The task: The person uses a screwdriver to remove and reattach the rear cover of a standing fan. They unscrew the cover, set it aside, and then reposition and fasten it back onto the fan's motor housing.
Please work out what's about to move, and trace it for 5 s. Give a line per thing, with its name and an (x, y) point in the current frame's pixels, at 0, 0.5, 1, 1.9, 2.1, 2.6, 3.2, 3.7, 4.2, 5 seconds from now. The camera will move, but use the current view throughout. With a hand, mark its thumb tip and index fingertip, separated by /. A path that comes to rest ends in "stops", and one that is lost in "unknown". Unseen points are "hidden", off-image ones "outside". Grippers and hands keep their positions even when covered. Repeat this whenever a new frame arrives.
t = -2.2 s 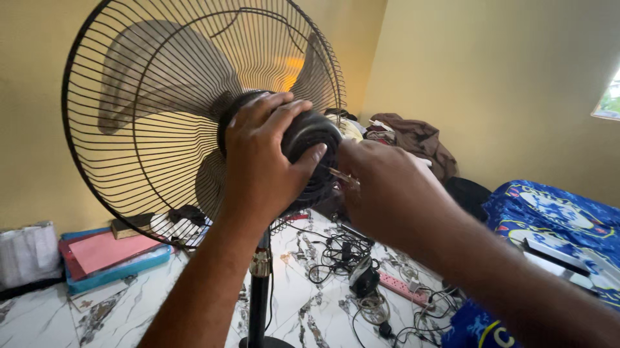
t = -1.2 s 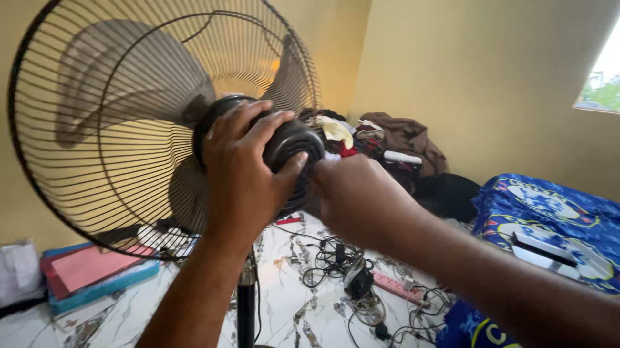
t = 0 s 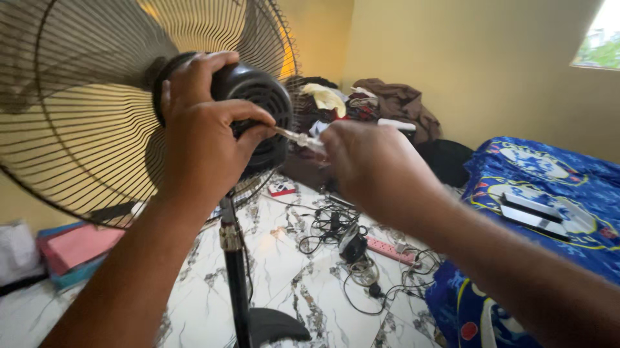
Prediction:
clear-handled screwdriver: (306, 141) (291, 135) (306, 132) (294, 144) (296, 152) (285, 140) (305, 144) (298, 147) (295, 145) (317, 119)
left hand: (274, 134)/(265, 123) (276, 136)/(269, 127) (272, 136)/(272, 109) (282, 148)/(279, 107) (278, 147)/(277, 109) (274, 143)/(275, 106) (274, 141)/(275, 107) (272, 142)/(274, 110) (275, 141)/(277, 111) (275, 141)/(201, 71)
right hand: (322, 138)/(335, 154) (302, 154)/(316, 142) (313, 127)/(317, 133) (311, 169)/(314, 152) (303, 162)/(310, 158) (305, 169)/(304, 154) (295, 169)/(298, 123) (306, 143)/(308, 145) (299, 150)/(310, 150) (304, 128)/(314, 139)

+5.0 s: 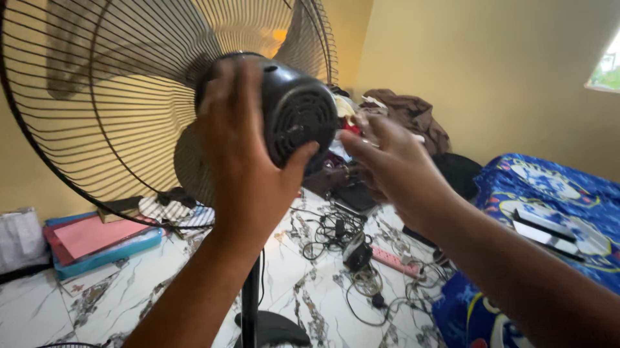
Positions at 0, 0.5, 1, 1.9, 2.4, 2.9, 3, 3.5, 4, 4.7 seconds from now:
clear-handled screwdriver: (356, 126) (351, 121) (364, 140) outside outside outside (97, 338) (100, 240) outside outside
left hand: (313, 145)/(257, 73) (307, 135)/(250, 83) (294, 170)/(210, 116) outside outside outside outside (24, 314)/(12, 319) unknown
right hand: (344, 134)/(350, 145) (325, 134)/(326, 144) (321, 175)/(338, 124) outside outside outside outside/(87, 347) (83, 276)/(78, 292) unknown

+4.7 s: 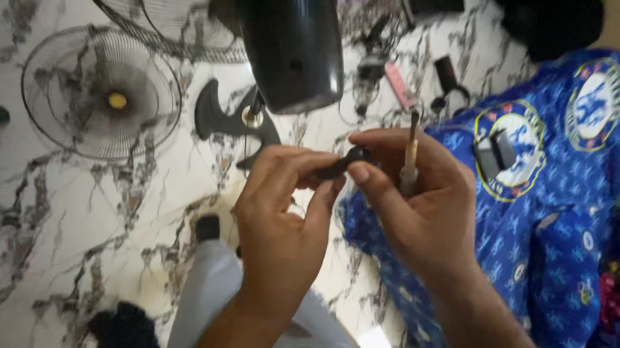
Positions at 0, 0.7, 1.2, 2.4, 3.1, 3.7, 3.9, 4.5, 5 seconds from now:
clear-handled screwdriver: (411, 159) (404, 156) (407, 153) hidden hidden (369, 66) (363, 62) (361, 80) (372, 88)
small black plastic fan knob: (345, 162) (347, 174) (363, 129) hidden hidden (352, 71) (345, 76) (346, 90) (339, 94)
left hand: (335, 183)/(331, 160) (337, 173)/(341, 156) (338, 150)/(336, 128) (343, 102)/(299, 73) (352, 97)/(305, 87) (350, 109)/(275, 83) (346, 104)/(316, 63) (335, 104)/(335, 76) (341, 104)/(335, 82)
right hand: (357, 170)/(360, 144) (366, 179)/(361, 162) (377, 140)/(387, 135) (430, 120)/(417, 136) (373, 88)/(377, 99) (345, 83)/(353, 54) (352, 94)/(348, 58) (350, 108)/(345, 73) (365, 109)/(382, 80)

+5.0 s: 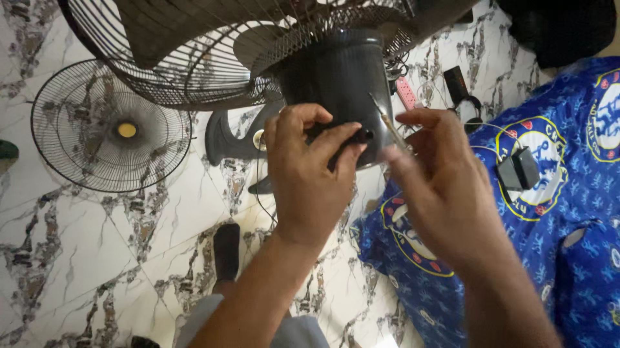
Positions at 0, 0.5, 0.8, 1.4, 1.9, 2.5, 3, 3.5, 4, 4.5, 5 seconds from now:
clear-handled screwdriver: (392, 130) (411, 153) (411, 146) (390, 150) (382, 141) (369, 137) (364, 140) (366, 140) (366, 138) hidden hidden
small black plastic fan knob: (358, 136) (354, 130) (350, 136) (341, 144) hidden hidden (330, 153) (327, 154) (331, 148) (328, 152) (329, 147)
left hand: (360, 146)/(354, 126) (358, 133)/(352, 121) (358, 140)/(347, 128) (356, 142)/(348, 128) (354, 139)/(345, 131) (354, 139)/(347, 128) (345, 143)/(347, 130) (346, 142)/(344, 133) (346, 144)/(343, 133) (347, 140)/(344, 137) (346, 147)/(339, 141)
right hand: (387, 153)/(402, 121) (414, 171)/(407, 142) (419, 163)/(416, 139) (395, 160)/(395, 146) (385, 156)/(384, 136) (369, 147)/(396, 143) (358, 154)/(387, 140) (356, 149)/(388, 133) (361, 153)/(382, 141) (360, 151)/(379, 153) (359, 147)/(379, 152)

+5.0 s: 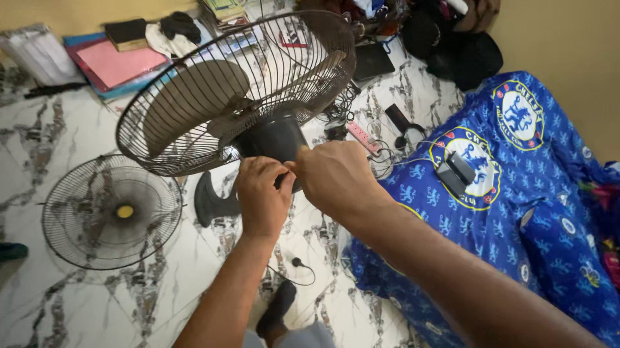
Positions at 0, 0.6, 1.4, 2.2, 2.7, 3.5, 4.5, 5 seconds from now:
small black plastic fan knob: (280, 179) (285, 179) (278, 191) (282, 186) stops
left hand: (293, 175)/(285, 172) (293, 174)/(288, 175) (291, 192)/(284, 188) (295, 189)/(287, 179) (293, 185)/(287, 179) stops
right hand: (296, 172)/(312, 171) (298, 173)/(315, 169) (303, 196)/(304, 184) (309, 188)/(308, 176) (306, 187)/(308, 174) (305, 177)/(308, 174) (298, 180)/(312, 164) (293, 171)/(313, 177)

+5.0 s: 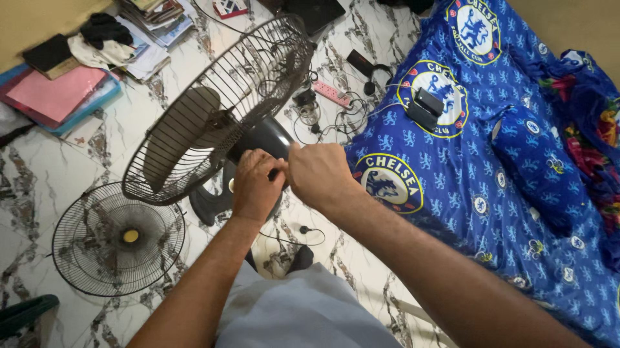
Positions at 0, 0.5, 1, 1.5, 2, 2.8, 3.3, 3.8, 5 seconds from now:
small black plastic fan knob: (274, 174) (278, 169) (275, 169) (275, 170) (278, 169) (280, 166) (280, 166) (279, 162) (278, 159)
left hand: (286, 172)/(279, 168) (287, 172)/(281, 162) (286, 172)/(280, 160) (283, 167)/(281, 163) (285, 170)/(277, 164) (281, 170)/(276, 163) (287, 170)/(282, 163) (288, 168)/(283, 159) (289, 163)/(279, 152)
right hand: (282, 166)/(301, 165) (288, 165)/(300, 165) (292, 162)/(293, 157) (286, 164)/(294, 152) (295, 162)/(297, 161) (287, 170)/(294, 155) (299, 165)/(301, 163) (293, 162)/(293, 153) (309, 155)/(312, 152)

